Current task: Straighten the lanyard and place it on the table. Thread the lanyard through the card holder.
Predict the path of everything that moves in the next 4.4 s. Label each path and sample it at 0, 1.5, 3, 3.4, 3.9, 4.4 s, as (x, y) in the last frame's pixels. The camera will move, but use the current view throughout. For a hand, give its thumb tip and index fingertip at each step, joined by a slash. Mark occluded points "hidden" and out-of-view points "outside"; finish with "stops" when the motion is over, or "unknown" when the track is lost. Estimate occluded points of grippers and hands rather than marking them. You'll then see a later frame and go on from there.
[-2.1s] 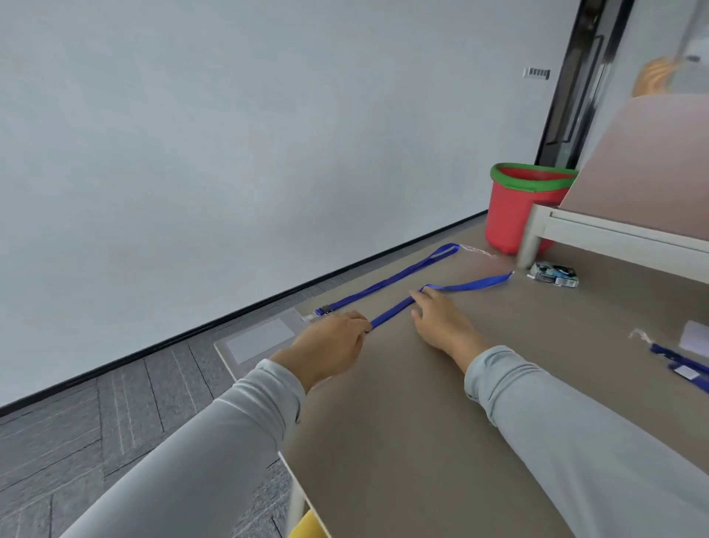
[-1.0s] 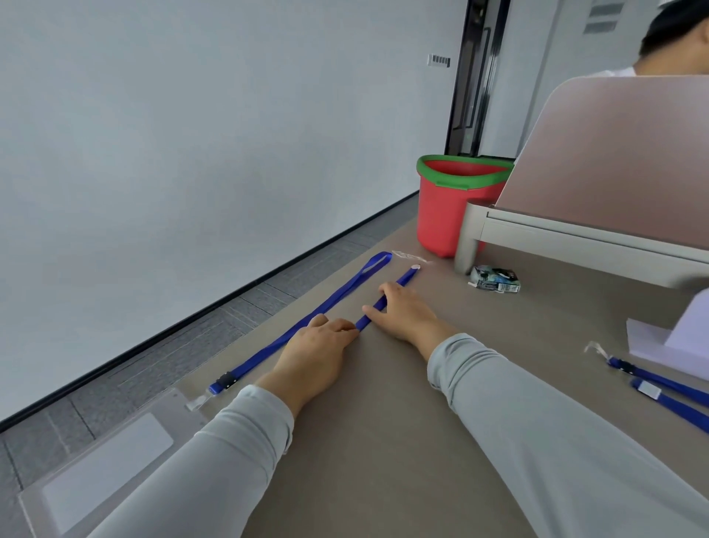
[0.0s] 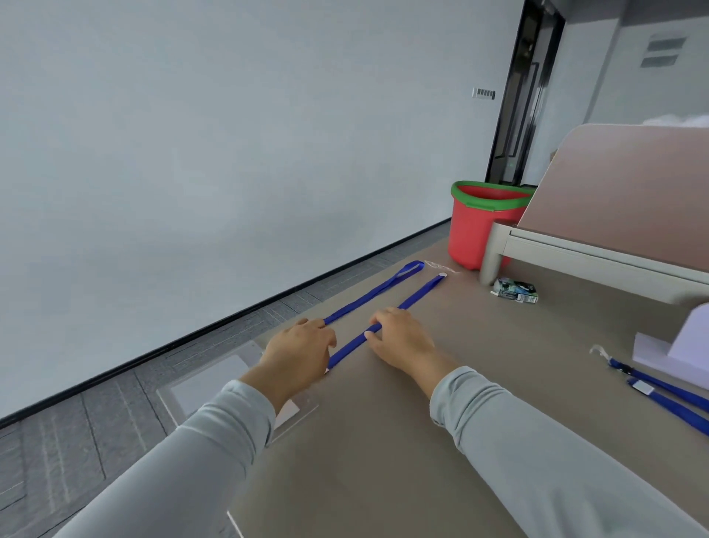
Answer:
blue lanyard with attached badge holder: (379, 324) (378, 345) outside stops
left hand: (325, 339)/(337, 333) (290, 417)/(301, 395) outside outside outside/(701, 514) outside
right hand: (367, 328)/(372, 320) (334, 368)/(348, 343) outside outside outside outside

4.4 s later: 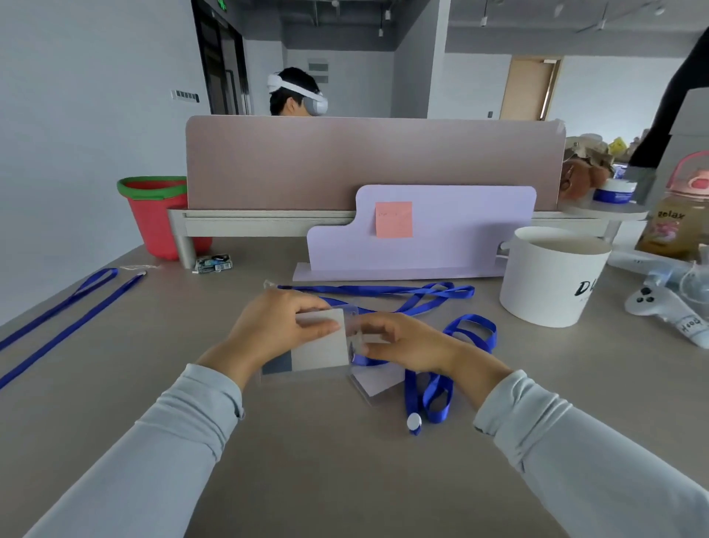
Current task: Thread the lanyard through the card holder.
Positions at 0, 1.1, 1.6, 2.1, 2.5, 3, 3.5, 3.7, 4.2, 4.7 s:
clear card holder with white and blue card: (307, 346) (358, 331) (355, 324) (366, 324) (363, 326) (374, 327) (368, 318) (384, 357) (496, 355) (641, 394)
blue lanyard with clip: (454, 333) (483, 328) (483, 329) (482, 331) (482, 331) (484, 331) (463, 353) (479, 342) (600, 347) outside
left hand: (338, 320)/(331, 302) (410, 340)/(402, 334) (401, 347)/(395, 345) (402, 335)/(398, 325) (398, 336)/(395, 338) (383, 326)/(381, 332) (378, 301)/(375, 302) (416, 291)/(415, 304) (567, 335)/(566, 320) outside
right hand: (355, 347)/(336, 328) (409, 332)/(407, 337) (410, 336)/(402, 340) (405, 336)/(393, 333) (401, 338)/(389, 334) (410, 324)/(399, 326) (431, 298)/(424, 305) (465, 269)/(459, 280) (610, 232)/(609, 239) outside

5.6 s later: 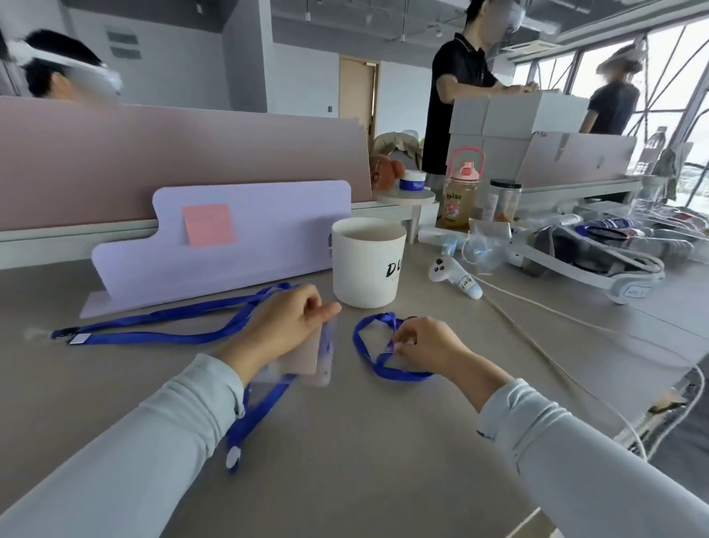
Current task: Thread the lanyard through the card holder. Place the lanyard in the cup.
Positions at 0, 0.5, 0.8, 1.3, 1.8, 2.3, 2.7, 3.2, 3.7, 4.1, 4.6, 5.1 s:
clear card holder with white and blue card: (304, 357) (145, 365) outside outside outside (50, 376) (122, 354) (125, 357) (119, 358) stops
blue lanyard with clip: (382, 348) (368, 347) stops
blue lanyard with white buckle: (199, 335) (199, 335) (199, 335) (197, 329) (214, 320) (222, 310) (239, 306) (238, 305) (232, 305) (233, 305) (236, 305) (239, 305)
left hand: (338, 303)/(318, 315) (172, 313)/(158, 323) (3, 329)/outside outside outside (97, 350)/(79, 346) (167, 350)/(143, 333) (162, 346)/(145, 338) (169, 347)/(129, 338) (169, 346)/(151, 328) (167, 349)/(171, 340) (165, 340)/(171, 343)
right hand: (397, 345)/(394, 344) (260, 318)/(251, 319) (132, 331)/(129, 334) (54, 357)/(74, 357) (71, 363)/(74, 360) (145, 333)/(149, 341) (195, 337)/(185, 337) (188, 334)/(175, 336) (162, 352)/(171, 343) (173, 348)/(167, 343) (171, 351)/(167, 347) (180, 343)/(170, 345)

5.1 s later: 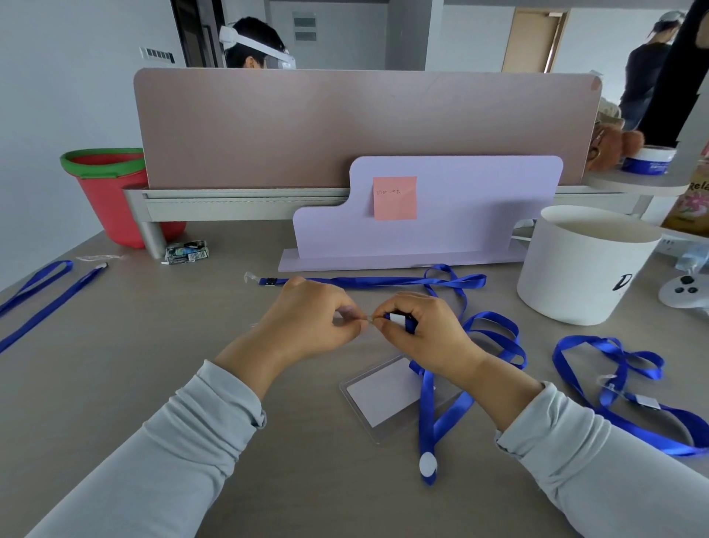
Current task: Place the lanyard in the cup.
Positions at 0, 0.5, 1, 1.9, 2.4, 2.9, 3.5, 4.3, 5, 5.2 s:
clear card holder with white and blue card: (327, 323) (325, 327) (332, 340) (469, 344) (540, 353) (529, 331) (513, 298) (494, 296) (301, 347) (141, 401)
blue lanyard with clip: (620, 389) (620, 389) (620, 389) (620, 389) (635, 395) (659, 376) (631, 161) hidden hidden hidden
blue lanyard with white buckle: (450, 296) (448, 297) (450, 296) (525, 304) (581, 313) (563, 290) (536, 273) (530, 274) (444, 281) (375, 293)
left hand: (367, 315)/(369, 318) (364, 319)/(366, 325) (366, 320)/(366, 326) (491, 298)/(478, 312) (557, 300)/(540, 318) (541, 269)/(524, 287) (509, 248)/(495, 270) (497, 243)/(492, 242) (349, 264)/(354, 265) (253, 292)/(259, 289)
right hand: (376, 320)/(366, 320) (375, 322)/(367, 325) (377, 321)/(369, 328) (551, 313)/(542, 301) (589, 395)/(593, 341) (614, 342)/(606, 342) (645, 140)/(637, 138) (600, 209)/(597, 213) (396, 260)/(380, 249) (316, 270)/(310, 275)

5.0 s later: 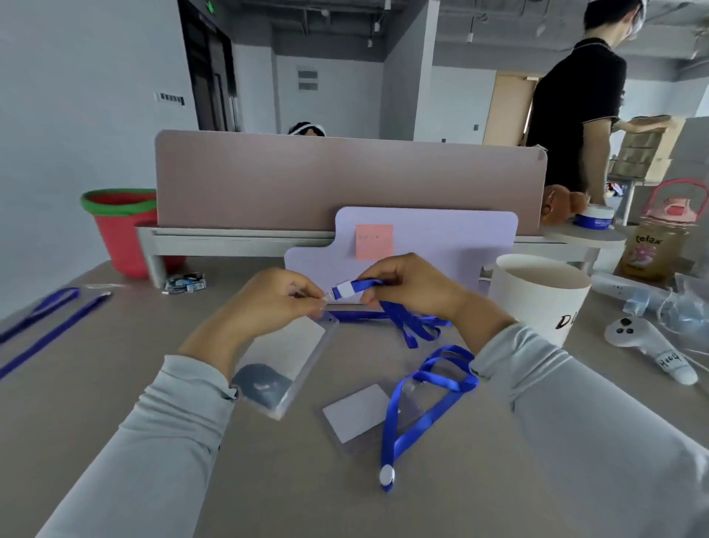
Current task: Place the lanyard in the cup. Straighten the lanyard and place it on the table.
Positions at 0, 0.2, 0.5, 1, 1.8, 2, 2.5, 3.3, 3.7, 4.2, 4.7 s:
clear card holder with white and blue card: (279, 362) (165, 392) outside outside outside stops
blue lanyard with white buckle: (404, 316) (346, 324) (230, 342) (97, 426) (94, 404) (107, 397) (128, 380) (188, 342) (208, 345) (188, 349) (189, 347)
left hand: (326, 300)/(330, 301) (246, 321)/(251, 319) (92, 388)/(105, 382) outside outside outside/(15, 440) outside (130, 351)/(161, 357) (168, 356)/(174, 384) (139, 345)/(140, 372) (125, 346)/(128, 367)
right hand: (366, 298)/(354, 288) (299, 304)/(293, 308) (175, 329)/(173, 337) (1, 413)/(23, 443) outside/(5, 437) outside/(9, 430) (104, 379)/(97, 400) (185, 334)/(177, 365) (204, 334)/(195, 364) (252, 327)/(245, 353) (273, 309)/(279, 326)

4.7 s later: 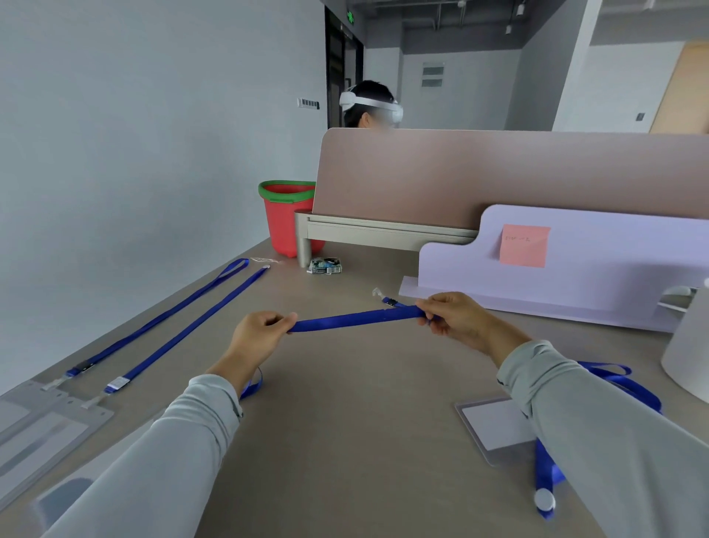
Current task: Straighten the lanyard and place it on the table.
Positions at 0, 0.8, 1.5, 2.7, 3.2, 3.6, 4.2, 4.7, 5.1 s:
blue lanyard with white buckle: (341, 322) (333, 312) (333, 314) (327, 309) (293, 316) (285, 317) (267, 325) (238, 328) (231, 333)
left hand: (295, 311)/(294, 330) (278, 311)/(278, 330) (280, 302)/(272, 324) (280, 304)/(271, 327) (244, 309)/(244, 329) (236, 312)/(234, 330) (224, 334)/(227, 351) (219, 329)/(216, 340) (223, 327)/(219, 340)
right hand: (416, 300)/(420, 318) (420, 276)/(430, 287) (412, 293)/(417, 301) (416, 288)/(415, 293) (376, 292)/(372, 293) (371, 300)/(369, 299) (349, 286)/(345, 290) (295, 270)/(292, 267) (260, 307)/(239, 308)

